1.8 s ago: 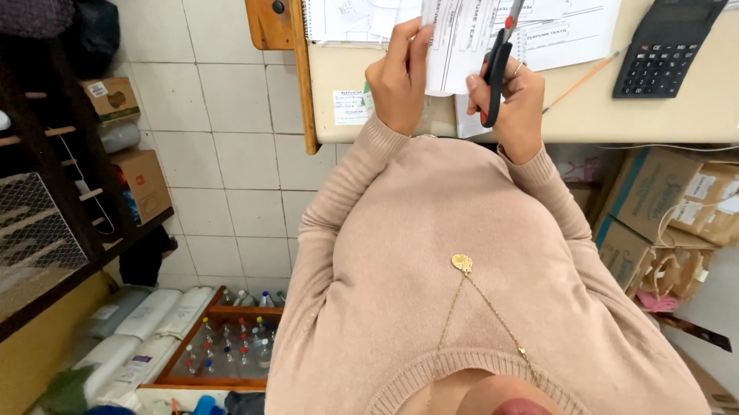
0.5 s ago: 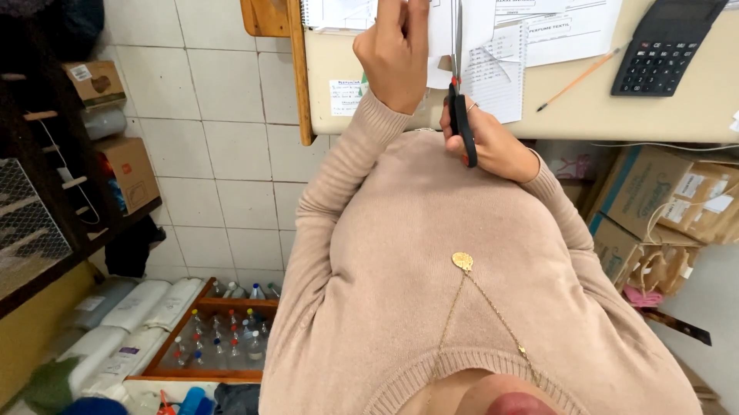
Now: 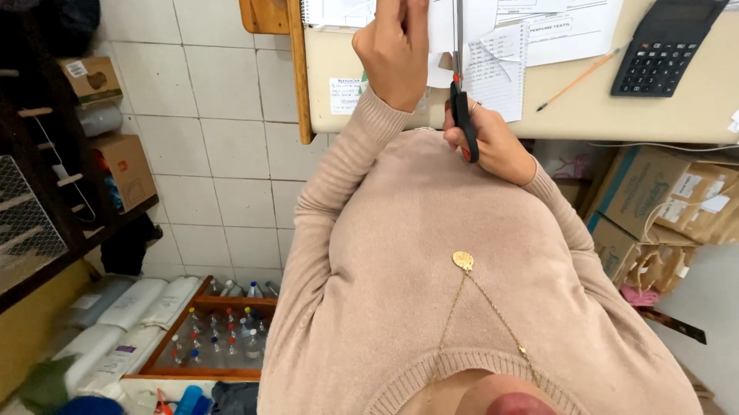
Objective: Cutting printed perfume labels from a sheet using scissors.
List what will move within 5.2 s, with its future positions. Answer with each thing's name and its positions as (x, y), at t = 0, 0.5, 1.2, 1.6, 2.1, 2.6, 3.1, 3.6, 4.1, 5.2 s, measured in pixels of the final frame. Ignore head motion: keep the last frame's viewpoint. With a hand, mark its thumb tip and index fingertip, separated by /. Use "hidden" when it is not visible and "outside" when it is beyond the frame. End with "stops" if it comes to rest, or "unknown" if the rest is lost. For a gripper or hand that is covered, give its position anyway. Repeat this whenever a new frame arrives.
black and red scissors: (457, 75) (455, 76) (462, 74) (475, 72) (476, 73) (473, 74) (476, 77) (490, 74) (493, 77) (500, 13)
stack of printed perfume labels: (450, 23) (449, 23) (454, 29) (465, 38) (462, 39) (462, 49) (466, 46) (480, 52) (486, 52) outside
left hand: outside outside (433, 1)/outside (448, 12)/(447, 1) (443, 4)/(432, 0) outside/(436, 1) outside (475, 4)/outside (482, 5)/outside outside
right hand: (443, 132)/(449, 124) (440, 132)/(447, 129) (440, 128)/(448, 124) (446, 121)/(454, 117) (448, 123)/(457, 119) (442, 126)/(451, 121) (446, 125)/(452, 121) (453, 119)/(458, 107) (460, 118)/(460, 113) (475, 67)/(470, 69)

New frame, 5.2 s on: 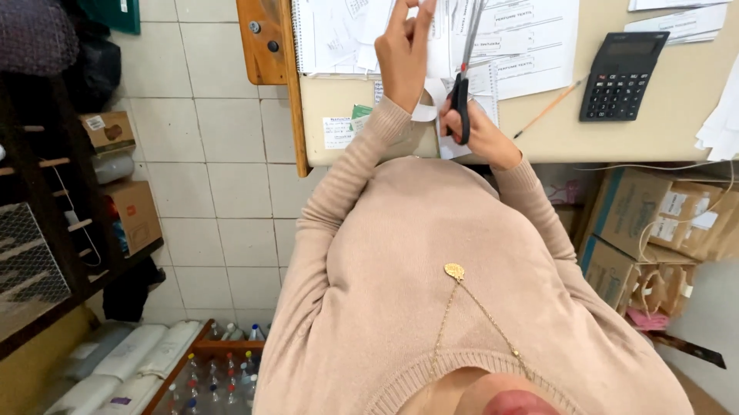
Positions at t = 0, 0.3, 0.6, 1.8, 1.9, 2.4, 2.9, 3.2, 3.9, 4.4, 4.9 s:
black and red scissors: (464, 69) (438, 122) (436, 114) (434, 113) (434, 113) (433, 116) (435, 116) (445, 109) (449, 109) (445, 116) (450, 113)
stack of printed perfume labels: (439, 29) (417, 53) (420, 59) (417, 62) (417, 62) (418, 63) (421, 67) (434, 71) (438, 73) (432, 78) (438, 85)
left hand: (429, 8)/(423, 12) (399, 22)/(392, 28) (401, 31)/(395, 38) (397, 34)/(391, 38) (397, 34)/(392, 38) (398, 36)/(392, 42) (405, 37)/(396, 45) (426, 43)/(416, 44) (427, 45)/(415, 33) (419, 28)/(407, 48) (432, 41)/(420, 43)
right hand: (448, 113)/(444, 115) (441, 172)/(426, 158) (433, 165)/(430, 158) (428, 157)/(435, 159) (428, 157)/(435, 161) (426, 161)/(431, 164) (430, 163)/(434, 168) (430, 154)/(433, 155) (429, 151)/(435, 154) (425, 161)/(431, 159) (428, 156)/(432, 153)

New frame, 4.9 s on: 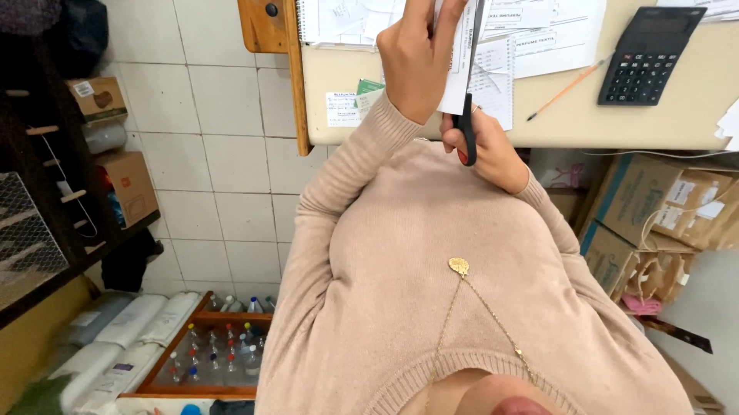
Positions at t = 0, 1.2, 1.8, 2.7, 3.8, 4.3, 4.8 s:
black and red scissors: (469, 85) (474, 82) (470, 84) (464, 84) (567, 47) (596, 98) (673, 83)
stack of printed perfume labels: (460, 52) (458, 38) (454, 33) (456, 43) (403, 36) (422, 1) outside
left hand: outside/(441, 1) outside/(439, 9) outside/(436, 22) outside/(440, 28) outside/(385, 22) outside outside
right hand: (442, 133)/(447, 129) (445, 131)/(453, 130) (442, 138)/(452, 136) (438, 130)/(444, 132) (549, 97)/(559, 101) (596, 142)/(608, 133) (641, 130)/(660, 126)

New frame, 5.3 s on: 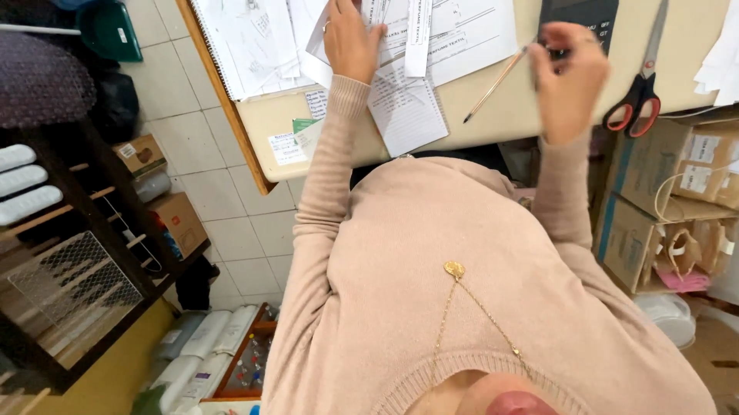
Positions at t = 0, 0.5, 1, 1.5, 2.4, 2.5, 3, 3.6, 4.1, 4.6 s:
stack of printed perfume labels: (374, 14) outside (470, 26) (433, 13) (446, 12) (447, 10) (496, 6) (436, 44) outside outside
left hand: (382, 27)/(352, 2) (366, 12)/(354, 2) (398, 36)/(387, 26) (384, 56)/(361, 30) (399, 13)/(393, 19) (399, 14)/(391, 10) (414, 29)/(408, 32) (403, 20)/outside outside outside
right hand: (536, 51)/(546, 29) (413, 25)/(429, 18) outside/(453, 3) (419, 45)/(428, 39) (415, 19)/(417, 24) (423, 10)/(416, 18) outside (416, 52)/(416, 65) outside outside

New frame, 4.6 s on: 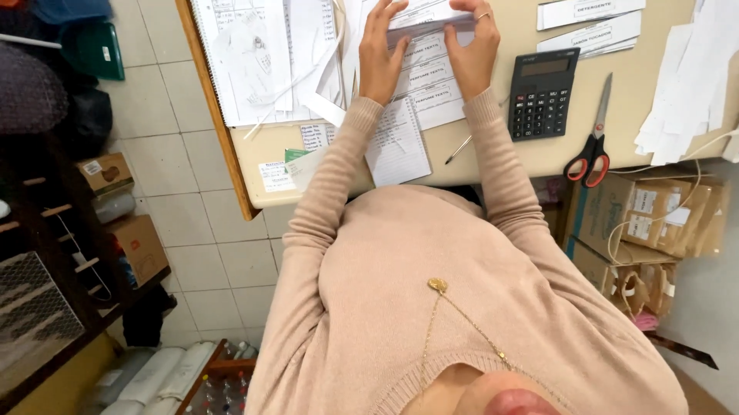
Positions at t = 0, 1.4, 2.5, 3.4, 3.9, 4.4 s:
small spiral notepad: (395, 142) (395, 142) (395, 142) (395, 142) (402, 152) (432, 136)
bunch of white paper offcuts: (316, 92) (316, 92) (316, 92) (299, 122) (327, 131) (349, 138)

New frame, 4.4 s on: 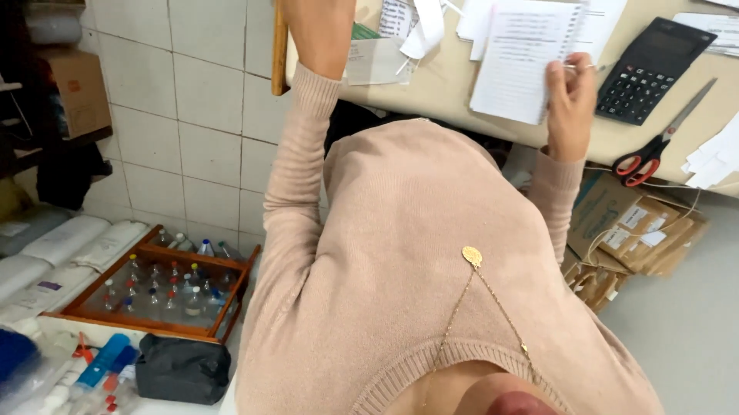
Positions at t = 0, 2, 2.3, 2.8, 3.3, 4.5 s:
small spiral notepad: (527, 60) (343, 17) stops
bunch of white paper offcuts: (424, 29) (429, 14) outside outside (462, 4) (503, 60)
right hand: (553, 65)/(559, 59) (435, 58)/(452, 19) (458, 44)/(467, 14) (465, 26)/(461, 16) (472, 16)/(462, 26) (524, 70)/(511, 66)

